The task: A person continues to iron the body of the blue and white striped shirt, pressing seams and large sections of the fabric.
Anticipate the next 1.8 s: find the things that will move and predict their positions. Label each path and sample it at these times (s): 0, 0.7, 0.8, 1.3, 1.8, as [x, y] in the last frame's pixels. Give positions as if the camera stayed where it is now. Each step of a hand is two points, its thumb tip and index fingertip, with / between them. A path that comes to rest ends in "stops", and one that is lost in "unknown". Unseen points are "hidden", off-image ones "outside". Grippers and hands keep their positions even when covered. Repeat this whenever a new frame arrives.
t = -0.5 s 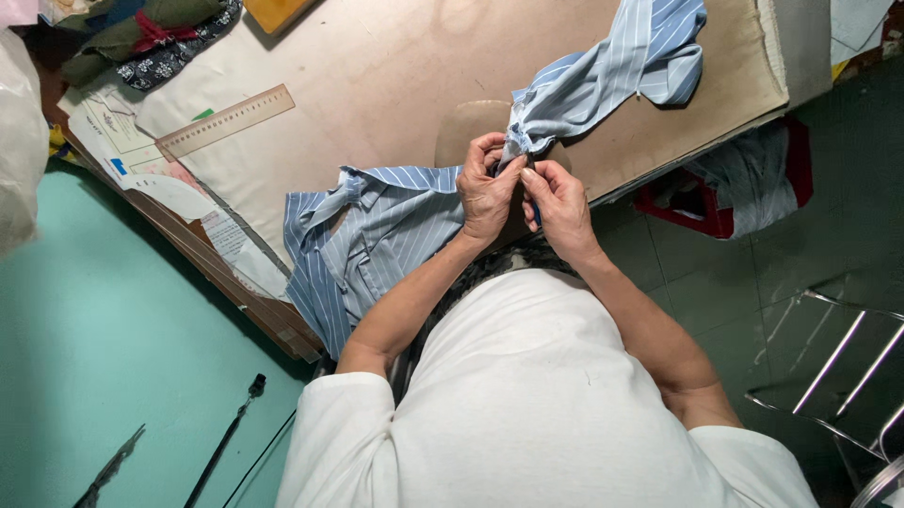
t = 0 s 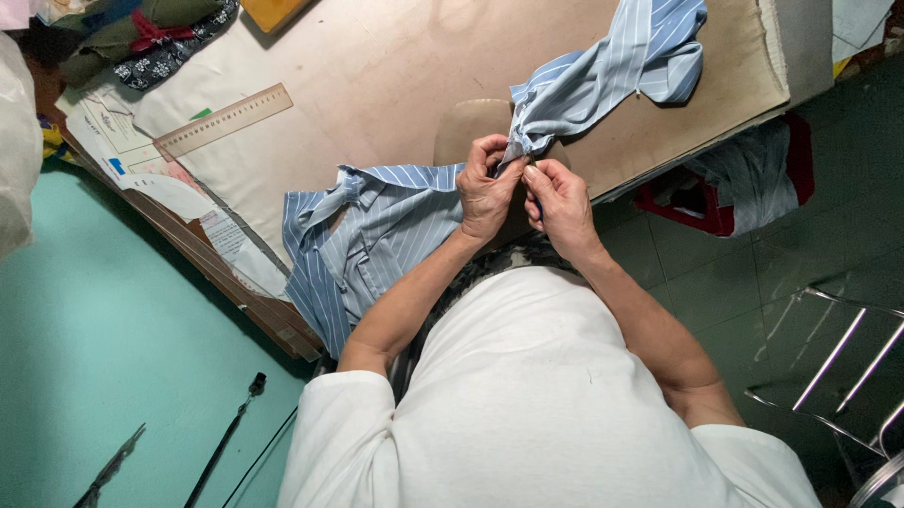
small dark thread snips: [535, 205] [559, 144] [559, 146] [554, 142] [542, 142]
right hand: [530, 175]/[523, 186] [535, 158]/[534, 161] [532, 159]/[533, 162] [526, 160]/[526, 162] [518, 155]/[520, 160]

